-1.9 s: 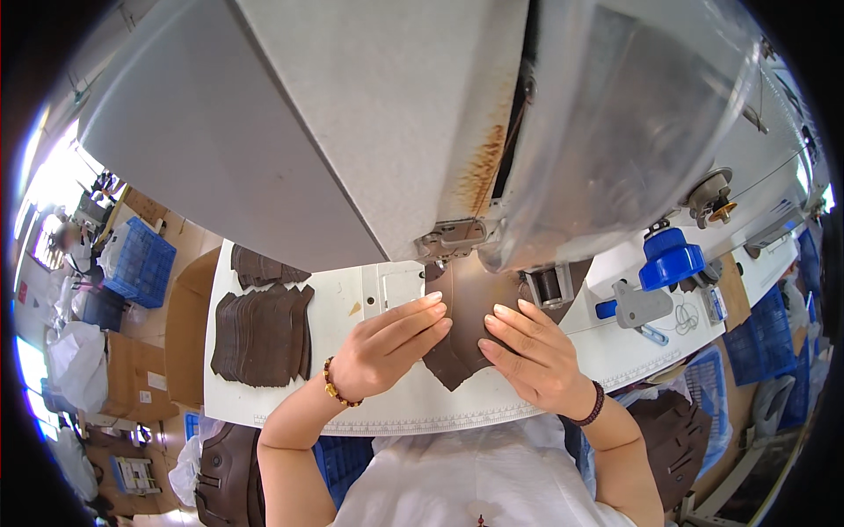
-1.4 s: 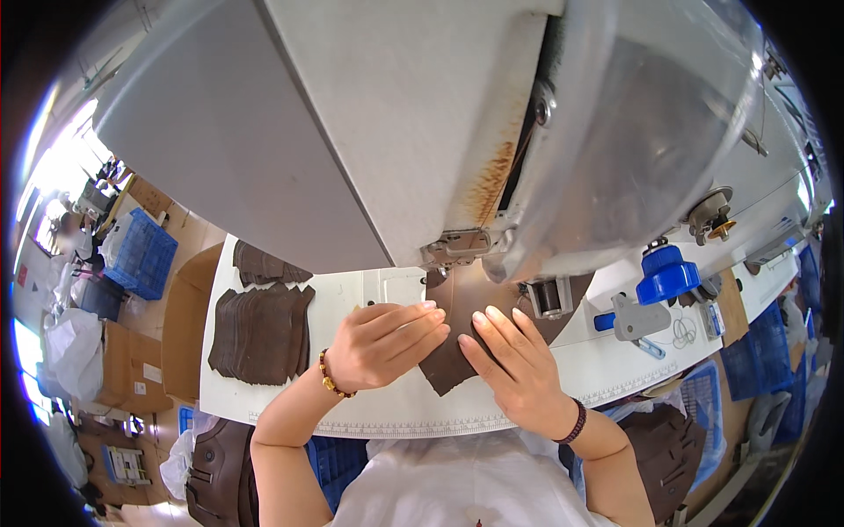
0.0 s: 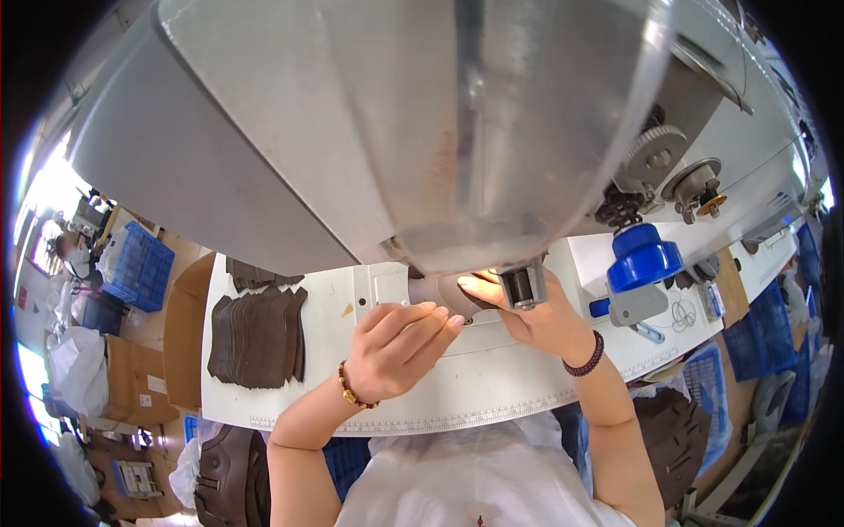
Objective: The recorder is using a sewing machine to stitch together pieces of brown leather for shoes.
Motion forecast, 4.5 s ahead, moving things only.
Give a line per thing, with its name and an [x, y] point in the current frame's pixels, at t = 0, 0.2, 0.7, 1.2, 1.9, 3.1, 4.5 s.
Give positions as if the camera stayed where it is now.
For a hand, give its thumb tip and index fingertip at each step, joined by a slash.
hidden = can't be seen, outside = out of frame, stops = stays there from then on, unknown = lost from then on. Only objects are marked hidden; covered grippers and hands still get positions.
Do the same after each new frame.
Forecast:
brown leather boot panel with round badge: [455, 294] [450, 289] [448, 289] [450, 274] [448, 272] [445, 272] [522, 340]
left hand: [439, 332]/[455, 320] [438, 329]/[455, 320] [448, 328]/[454, 322] [440, 311]/[453, 300] [431, 306]/[442, 295] [416, 281]/[420, 276] [433, 388]/[474, 379]
right hand: [503, 296]/[466, 283] [497, 298]/[462, 287] [502, 302]/[470, 295] [499, 278]/[478, 275] [503, 286]/[465, 272] [493, 295]/[485, 285] [584, 281]/[590, 251]

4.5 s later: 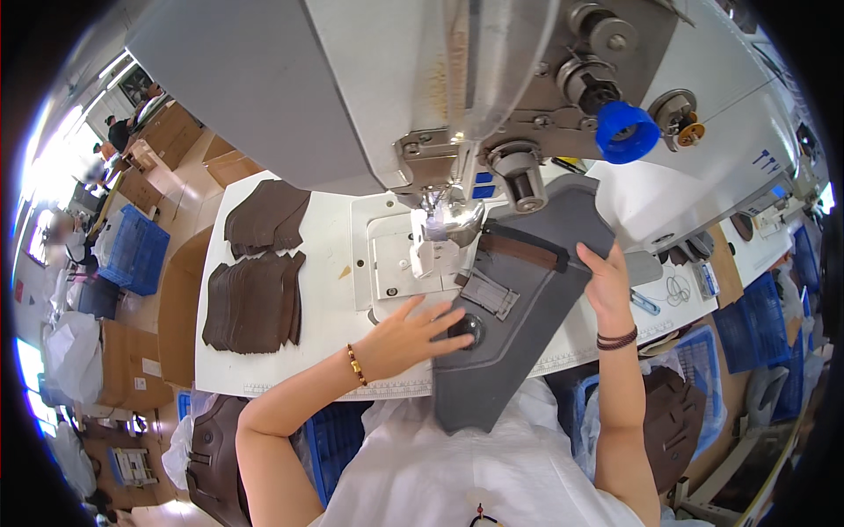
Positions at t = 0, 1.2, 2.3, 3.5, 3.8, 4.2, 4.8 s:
brown leather boot panel with round badge: [517, 303] [495, 274] [496, 274] [501, 275] [503, 272] [506, 266] [522, 268]
curved brown leather strip: hidden hidden [468, 309] [484, 297] [487, 298] [490, 289] [474, 300]
left hand: [428, 352]/[469, 342] [275, 250]/[278, 239] [422, 268]/[439, 253] [427, 263]/[442, 239] [427, 261]/[442, 238] [432, 260]/[445, 230] [426, 280]/[447, 253]
right hand: [578, 247]/[584, 220] [510, 228]/[520, 205] [497, 239]/[492, 221] [536, 201]/[505, 204] [525, 203]/[499, 190] [504, 219]/[500, 181] [510, 323]/[503, 304]

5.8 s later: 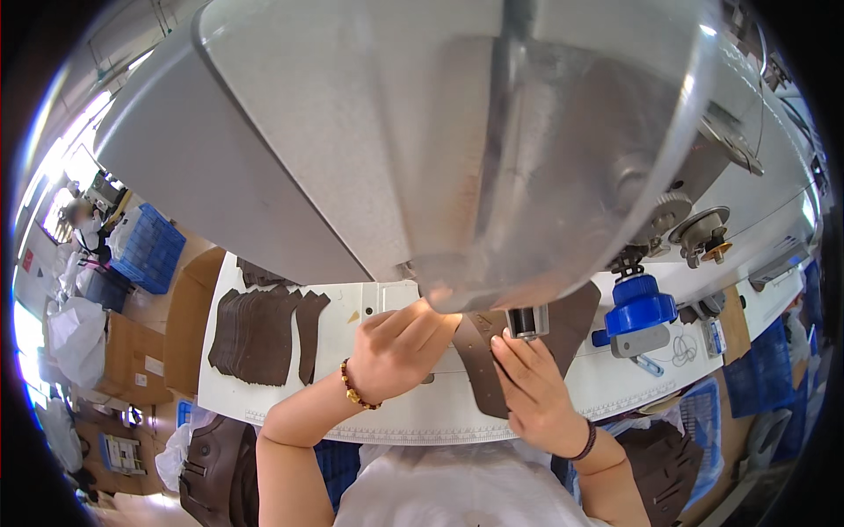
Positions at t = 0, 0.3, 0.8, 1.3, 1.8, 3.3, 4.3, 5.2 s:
brown leather boot panel with round badge: [547, 329] [541, 349] [495, 359] [494, 368] [488, 353] [492, 340] [492, 315] [471, 312]
curved brown leather strip: [479, 362] [449, 360] [417, 341] [428, 379] [420, 356] [429, 354] hidden hidden
left hand: [431, 333]/[447, 320] [421, 325]/[443, 310] [436, 331]/[441, 304] [435, 352]/[448, 330] [430, 331]/[438, 311] [424, 335]/[439, 323] stops
right hand: [509, 396]/[494, 365] [468, 400]/[466, 370] [525, 326]/[535, 293] [524, 326]/[524, 302] [525, 310]/[526, 295] [473, 413]/[463, 387] [483, 368]/[465, 347] [497, 351]/[470, 326]

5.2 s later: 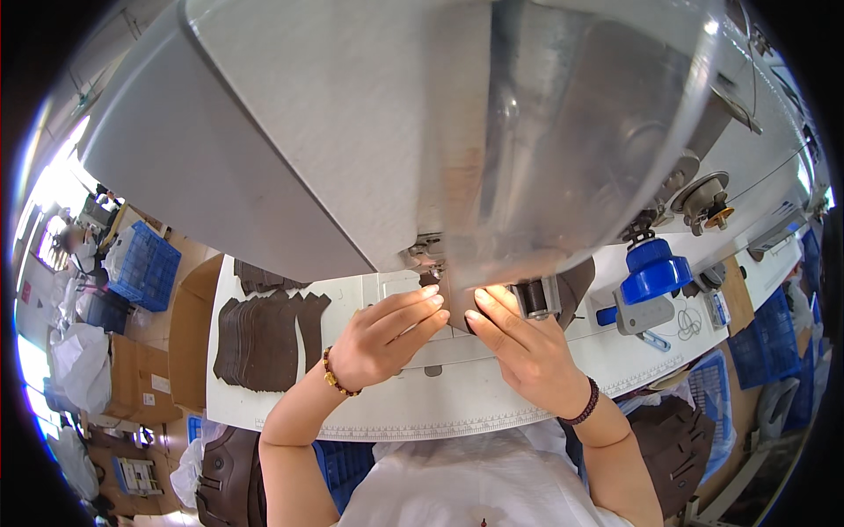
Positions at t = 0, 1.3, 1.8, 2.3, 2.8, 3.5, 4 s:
brown leather boot panel with round badge: [475, 300] hidden hidden [567, 279] [521, 361] [235, 489] [230, 474]
left hand: [426, 325]/[441, 312] [424, 303]/[442, 283] [412, 294]/[418, 290] [423, 298]/[427, 286] [452, 430]/[459, 424] [195, 464]/[179, 463] [255, 408]/[251, 401]
right hand: [504, 339]/[475, 315] [510, 313]/[490, 296] [501, 312]/[494, 286] [496, 331]/[473, 302] [556, 426]/[578, 364] [502, 428]/[493, 389] [664, 398]/[691, 392]

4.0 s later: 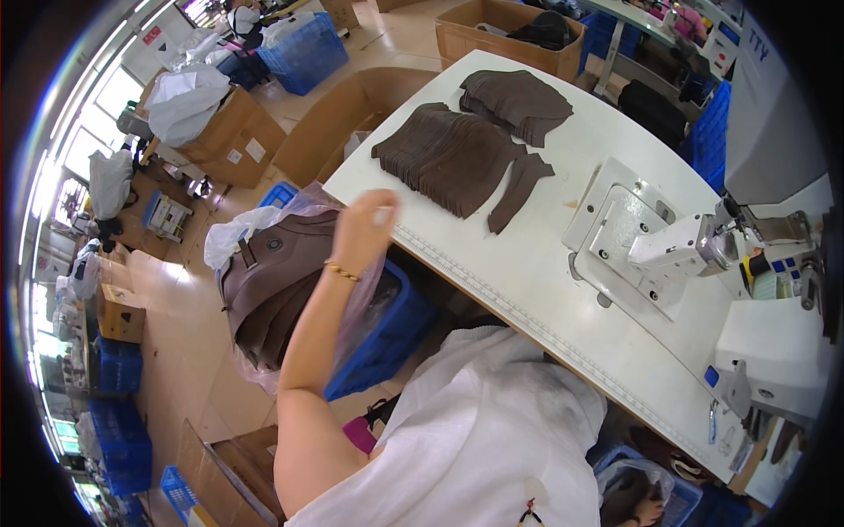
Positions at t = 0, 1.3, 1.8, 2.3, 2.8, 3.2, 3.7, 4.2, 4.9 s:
brown leather boot panel with zipper: hidden outside outside outside [692, 383] [642, 395] [656, 358] [640, 398] [653, 364]
left hand: [395, 208]/[395, 199] [599, 300]/[604, 299] [615, 309]/[621, 309] [623, 330]/[629, 331] [673, 425]/[674, 378] [650, 330]/[634, 318] [661, 283]/[661, 292] [650, 266]/[635, 312] [685, 275]/[661, 261]
right hand: [653, 483]/[667, 498] [646, 525]/outside outside outside [687, 427]/[701, 429] [669, 371]/[676, 371] [677, 307]/[694, 284] [655, 338]/[666, 332] [652, 329]/[715, 292]

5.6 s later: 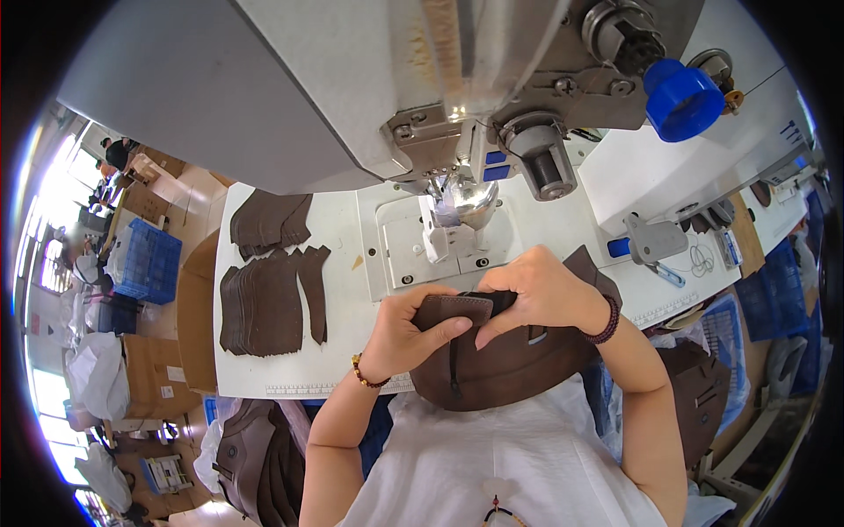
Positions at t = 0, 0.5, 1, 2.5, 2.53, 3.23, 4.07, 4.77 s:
brown leather boot panel with zipper: [508, 356] [500, 321] [496, 285] [517, 289] [517, 288] [517, 293] [518, 288] [519, 284]
left hand: [468, 330]/[459, 297] [481, 264]/[470, 266] [338, 207]/[342, 204] [439, 268]/[452, 252] [440, 268]/[452, 252] [443, 255]/[458, 240] [436, 253]/[454, 233] [431, 246]/[449, 225]
right hand: [479, 345]/[490, 297] [505, 234]/[518, 223] [515, 203]/[503, 184] [520, 243]/[510, 207] [520, 243]/[508, 206] [517, 238]/[505, 214] [527, 216]/[533, 216] [515, 221]/[506, 203]

